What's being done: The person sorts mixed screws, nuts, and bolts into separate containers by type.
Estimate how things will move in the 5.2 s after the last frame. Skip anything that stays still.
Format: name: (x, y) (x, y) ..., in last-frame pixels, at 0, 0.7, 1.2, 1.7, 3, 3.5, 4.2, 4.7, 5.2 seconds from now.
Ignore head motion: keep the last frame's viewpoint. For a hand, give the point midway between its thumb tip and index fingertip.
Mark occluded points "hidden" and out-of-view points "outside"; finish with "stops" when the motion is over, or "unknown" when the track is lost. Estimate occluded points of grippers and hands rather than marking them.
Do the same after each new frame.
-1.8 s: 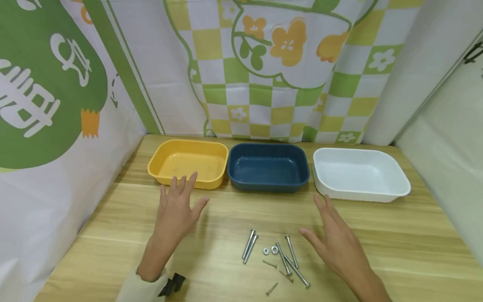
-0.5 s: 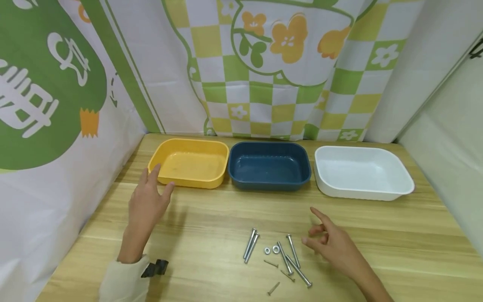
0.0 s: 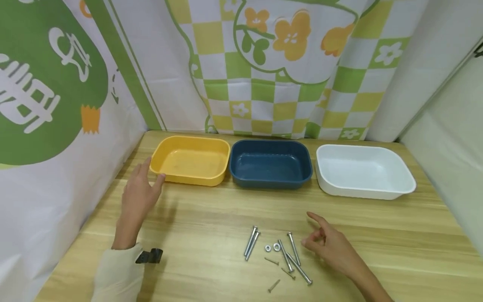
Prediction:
long silver bolt: (294, 248) (294, 248) (294, 248) (294, 248) (295, 245) (294, 241) (274, 213) (254, 191) (235, 176)
right hand: (306, 225) (304, 229) (299, 233) (295, 237) (295, 238) (295, 233) (274, 205) (255, 185) (239, 171)

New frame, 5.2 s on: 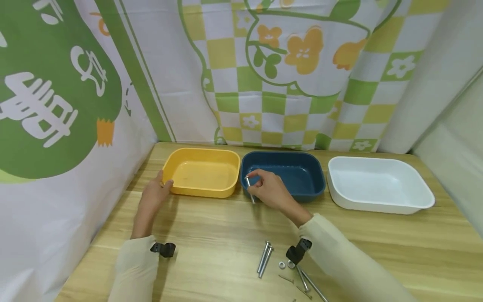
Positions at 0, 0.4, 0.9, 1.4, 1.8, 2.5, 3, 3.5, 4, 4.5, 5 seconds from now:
long silver bolt: (251, 190) (235, 182) (226, 177) (222, 174) (220, 176) (191, 176) (191, 176) hidden hidden hidden hidden
right hand: (250, 182) (239, 175) (232, 172) (230, 168) (229, 169) (229, 168) (241, 172) (261, 182) (276, 191) (292, 196) (306, 209)

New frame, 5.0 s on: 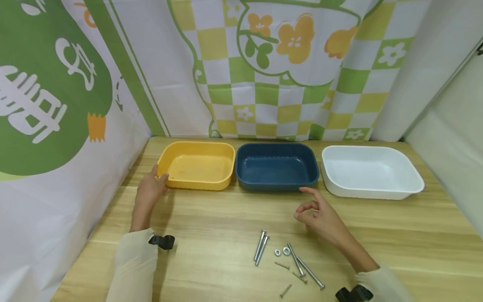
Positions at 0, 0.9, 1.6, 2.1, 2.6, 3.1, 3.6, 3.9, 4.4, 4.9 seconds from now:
long silver bolt: (310, 272) (310, 272) (310, 272) (310, 272) (310, 272) (310, 270) (311, 266) (311, 260) (297, 239) (288, 223)
right hand: (300, 199) (315, 228) (308, 241) (303, 249) (302, 257) (304, 263) (306, 260) (306, 252) (294, 232) (285, 215)

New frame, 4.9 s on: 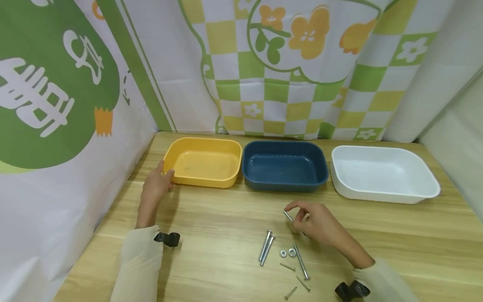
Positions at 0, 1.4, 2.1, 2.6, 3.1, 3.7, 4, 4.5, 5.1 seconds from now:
long silver bolt: (295, 223) (254, 190) (234, 174) (222, 164) (216, 161) (207, 173) stops
right hand: (293, 216) (257, 184) (241, 167) (233, 158) (229, 154) (230, 158) (232, 159) (237, 159) (267, 169)

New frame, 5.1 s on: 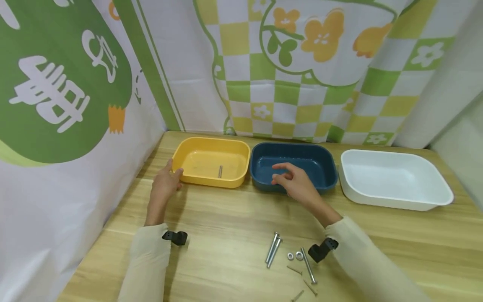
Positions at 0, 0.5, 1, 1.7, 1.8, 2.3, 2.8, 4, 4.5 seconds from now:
long silver bolt: (308, 265) (308, 265) (308, 265) (308, 265) (308, 265) (308, 265) (308, 265) (312, 253) (298, 233)
right hand: (276, 171) (297, 183) (311, 196) (322, 228) (320, 233) (315, 247) (304, 251) (310, 243) (296, 223)

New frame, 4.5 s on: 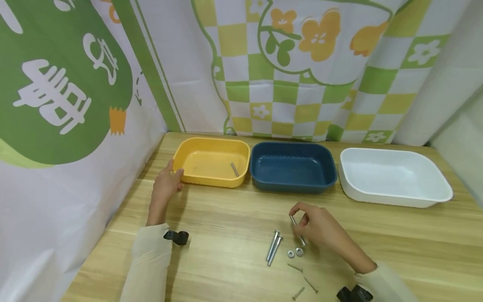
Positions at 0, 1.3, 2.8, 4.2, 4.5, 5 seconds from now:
long silver bolt: (298, 231) (267, 200) (236, 163) (229, 166) stops
right hand: (296, 221) (267, 190) (238, 155) (247, 165) (255, 169) (271, 180)

